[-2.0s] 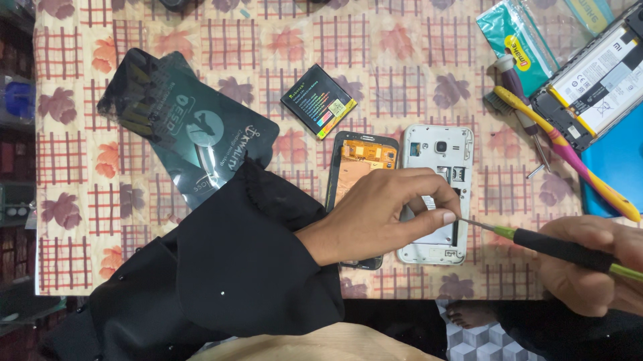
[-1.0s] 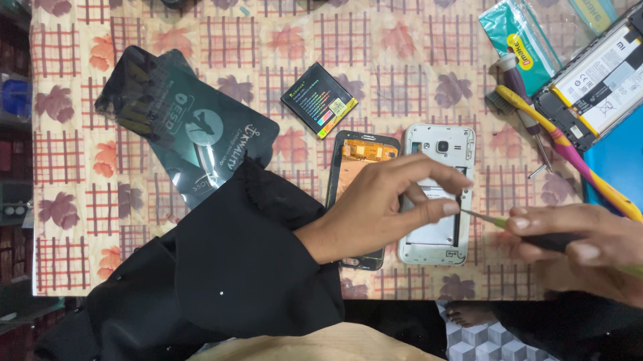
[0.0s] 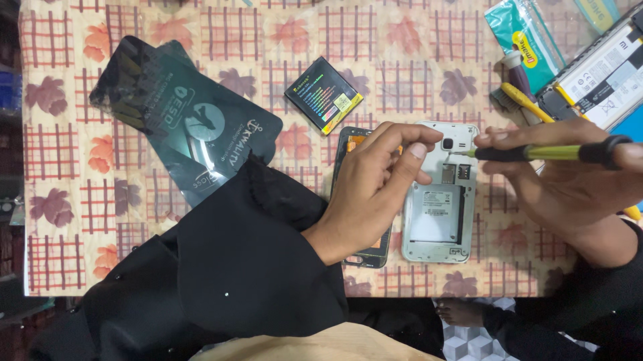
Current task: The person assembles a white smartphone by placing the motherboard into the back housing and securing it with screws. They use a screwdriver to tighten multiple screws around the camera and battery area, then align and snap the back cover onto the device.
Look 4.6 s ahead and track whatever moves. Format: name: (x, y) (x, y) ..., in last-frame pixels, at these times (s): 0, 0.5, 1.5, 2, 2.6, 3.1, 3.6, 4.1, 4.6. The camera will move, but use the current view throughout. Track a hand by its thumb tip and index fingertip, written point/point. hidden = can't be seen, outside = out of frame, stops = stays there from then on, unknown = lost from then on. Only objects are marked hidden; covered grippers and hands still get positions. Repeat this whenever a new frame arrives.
black and green screwdriver: (537, 152) (531, 142) (523, 140) (530, 140) (529, 142) outside (521, 124) (509, 210) (522, 227)
left hand: (421, 149)/(434, 141) (420, 150)/(436, 141) (420, 148)/(436, 142) (422, 149)/(439, 145) (420, 148)/(438, 144) (416, 148)/(436, 146) (419, 148)/(437, 144) (453, 201)/(455, 187) (453, 219)/(450, 210)
right hand: (499, 157)/(593, 130) (488, 158)/(597, 137) (479, 157)/(583, 118) (488, 152)/(597, 120) (482, 157)/(603, 122) (554, 123)/(583, 87) (506, 142)/(504, 96) (482, 220)/(514, 191) (478, 203)/(520, 191)

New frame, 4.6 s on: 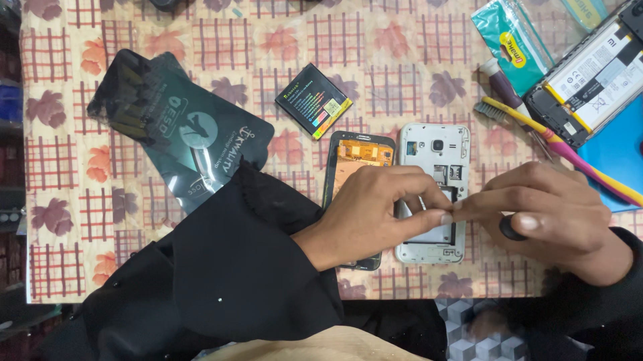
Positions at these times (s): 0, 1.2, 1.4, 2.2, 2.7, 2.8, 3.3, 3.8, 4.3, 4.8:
black and green screwdriver: (510, 226) (576, 209) (571, 222) (559, 234) (537, 185) (518, 182) (496, 182) (471, 183) (474, 175) (472, 180)
left hand: (444, 219)/(442, 210) (436, 203)/(450, 201) (436, 206)/(450, 204) (445, 210)/(456, 207) (380, 135)/(398, 132) (381, 138)/(398, 130) (390, 139)/(401, 121) (385, 134)/(400, 123) (383, 132)/(400, 124) (382, 135)/(400, 119)
right hand: (469, 203)/(505, 191) (576, 221)/(606, 186) (554, 239)/(585, 203) (553, 265)/(574, 229) (500, 204)/(548, 168) (480, 194)/(548, 160) (461, 195)/(478, 154) (432, 205)/(446, 164) (441, 194)/(490, 152) (434, 200)/(510, 162)

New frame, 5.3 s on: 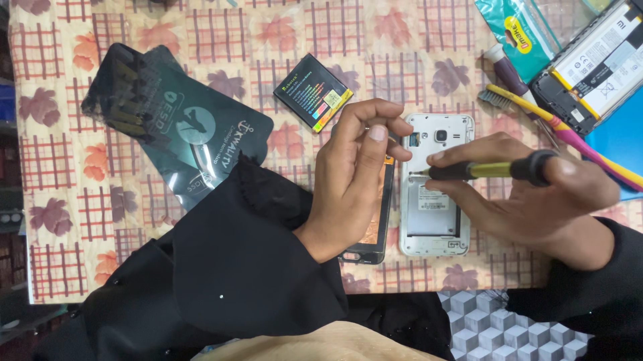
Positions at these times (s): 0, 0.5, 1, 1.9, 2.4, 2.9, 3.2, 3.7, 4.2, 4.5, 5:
black and green screwdriver: (480, 170) (581, 158) (480, 120) (508, 136) (500, 144) (494, 152) (491, 154) (492, 151) (490, 150) (502, 152) (491, 151)
white phone housing: (436, 185) (436, 185) (432, 187) (442, 173) (442, 179) (439, 189) (438, 193) (436, 190) (436, 193) (442, 190) (433, 194)
copper-backed phone display: (366, 196) (366, 196) (366, 196) (370, 177) (383, 190) (384, 199) (383, 199) (380, 202) (380, 198) (382, 200) (380, 204)
left hand: (380, 128)/(398, 118) (402, 138)/(405, 120) (338, 155)/(343, 119) (379, 125)/(371, 107) (395, 133)/(403, 119) (403, 145)/(408, 128) (400, 144)/(404, 131) (397, 158)/(407, 136) (395, 161)/(401, 143) (394, 158)/(402, 142) (389, 154)/(393, 145)
right hand: (445, 192)/(511, 155) (474, 219)/(625, 148) (455, 190)/(463, 97) (469, 150)/(473, 87) (470, 145)/(465, 91) (475, 156)/(468, 109) (472, 160)/(462, 109) (464, 160)/(462, 106) (463, 166)/(462, 113) (469, 164)/(479, 107) (455, 165)/(460, 116)

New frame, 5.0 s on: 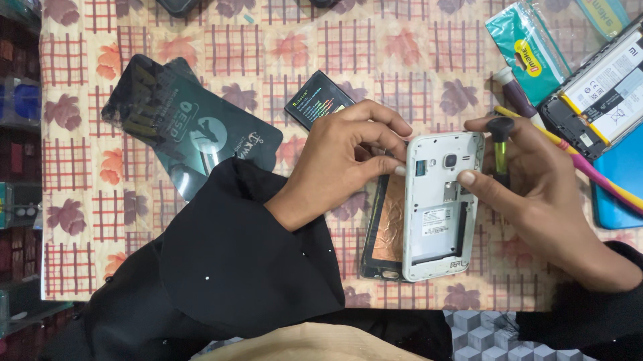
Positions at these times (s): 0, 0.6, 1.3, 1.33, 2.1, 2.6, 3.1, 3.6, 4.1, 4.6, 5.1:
black and green screwdriver: (501, 165) (489, 165) (491, 167) (491, 167) (527, 163) (530, 165) (533, 175) (511, 173) (507, 169) (503, 171) (494, 168)
white phone housing: (442, 206) (442, 213) (444, 213) (445, 214) (472, 212) (473, 214) (461, 215) (449, 217) (444, 212) (439, 217) (423, 214)
copper-backed phone display: (390, 214) (400, 222) (404, 229) (405, 231) (410, 222) (407, 222) (400, 226) (396, 229) (393, 222) (387, 220) (378, 219)
left hand: (400, 164)/(404, 156) (417, 177)/(411, 152) (416, 177)/(424, 159) (417, 179)/(425, 161) (425, 189)/(429, 182) (419, 187)/(426, 176) (412, 187)/(424, 178) (411, 179)/(404, 167) (407, 160)/(411, 159) (413, 175)/(409, 173) (408, 161)/(409, 165)
right hand: (465, 179)/(471, 131) (450, 171)/(454, 129) (457, 173)/(461, 131) (458, 173)/(462, 131) (491, 169)/(492, 124) (493, 171)/(498, 127) (481, 181)/(498, 141) (465, 178)/(476, 141) (460, 172)/(477, 132) (461, 182)/(479, 143) (450, 178)/(475, 140)

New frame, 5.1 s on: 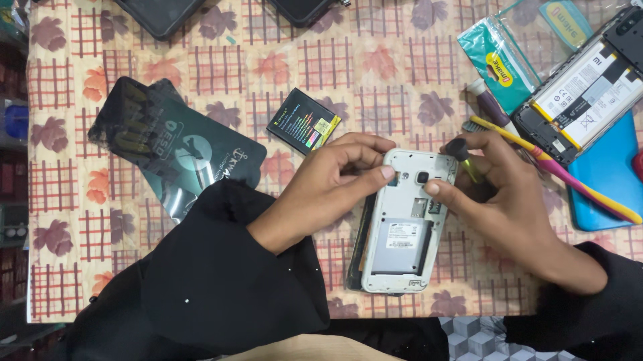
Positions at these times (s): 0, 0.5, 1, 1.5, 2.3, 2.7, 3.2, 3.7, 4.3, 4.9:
black and green screwdriver: (472, 174) (459, 178) (462, 182) (461, 182) (459, 184) (459, 182) (460, 183) (464, 179) (462, 182) (484, 162)
white phone housing: (407, 222) (399, 220) (405, 223) (404, 225) (404, 226) (405, 227) (406, 227) (406, 221) (399, 224) (414, 207)
copper-backed phone display: (364, 229) (364, 229) (364, 229) (365, 231) (364, 232) (364, 233) (365, 232) (364, 226) (361, 226) (373, 206)
left hand: (389, 171)/(391, 174) (386, 171)/(390, 161) (378, 170)/(392, 165) (381, 175)/(383, 170) (375, 185)/(384, 176) (380, 184)/(386, 174) (382, 181)/(387, 177) (385, 171)/(389, 173) (391, 186)/(389, 177) (385, 181)/(388, 157)
right hand: (431, 186)/(453, 149) (427, 188)/(443, 152) (432, 189)/(442, 154) (431, 192)/(440, 157) (430, 192)/(438, 162) (430, 193)/(439, 161) (430, 192)/(439, 158) (433, 189)/(450, 151) (431, 193)/(448, 159) (446, 185)/(448, 142)

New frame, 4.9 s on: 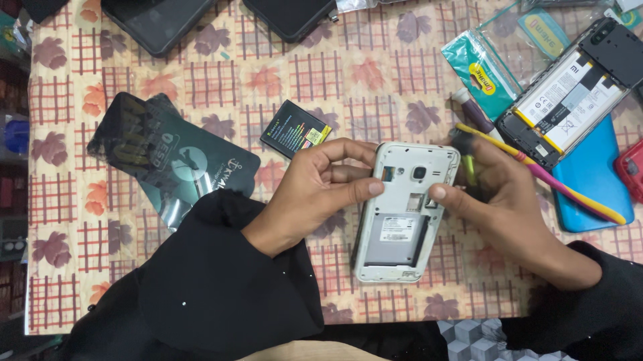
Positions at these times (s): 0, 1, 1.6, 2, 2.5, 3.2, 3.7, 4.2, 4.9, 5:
black and green screwdriver: (469, 168) (475, 183) (476, 183) (477, 183) (485, 191) (497, 192) (480, 205) (479, 217) (480, 209) (477, 212)
white phone housing: (404, 213) (406, 204) (405, 201) (411, 198) (420, 201) (426, 201) (412, 220) (407, 231) (406, 222) (404, 226)
left hand: (375, 188)/(377, 166) (375, 178)/(366, 135) (390, 205)/(393, 194) (392, 210)/(397, 197) (391, 210)/(396, 201) (384, 196)/(400, 179) (378, 193)/(376, 192) (377, 200)/(377, 198) (373, 191)/(380, 185) (372, 193)/(379, 186)
right hand: (434, 191)/(435, 151) (433, 201)/(438, 186) (442, 191)/(436, 170) (441, 202)/(440, 162) (440, 201)/(445, 171) (454, 204)/(455, 179) (438, 223)/(439, 198) (443, 246)/(438, 207) (444, 230)/(439, 197) (440, 245)/(437, 198)

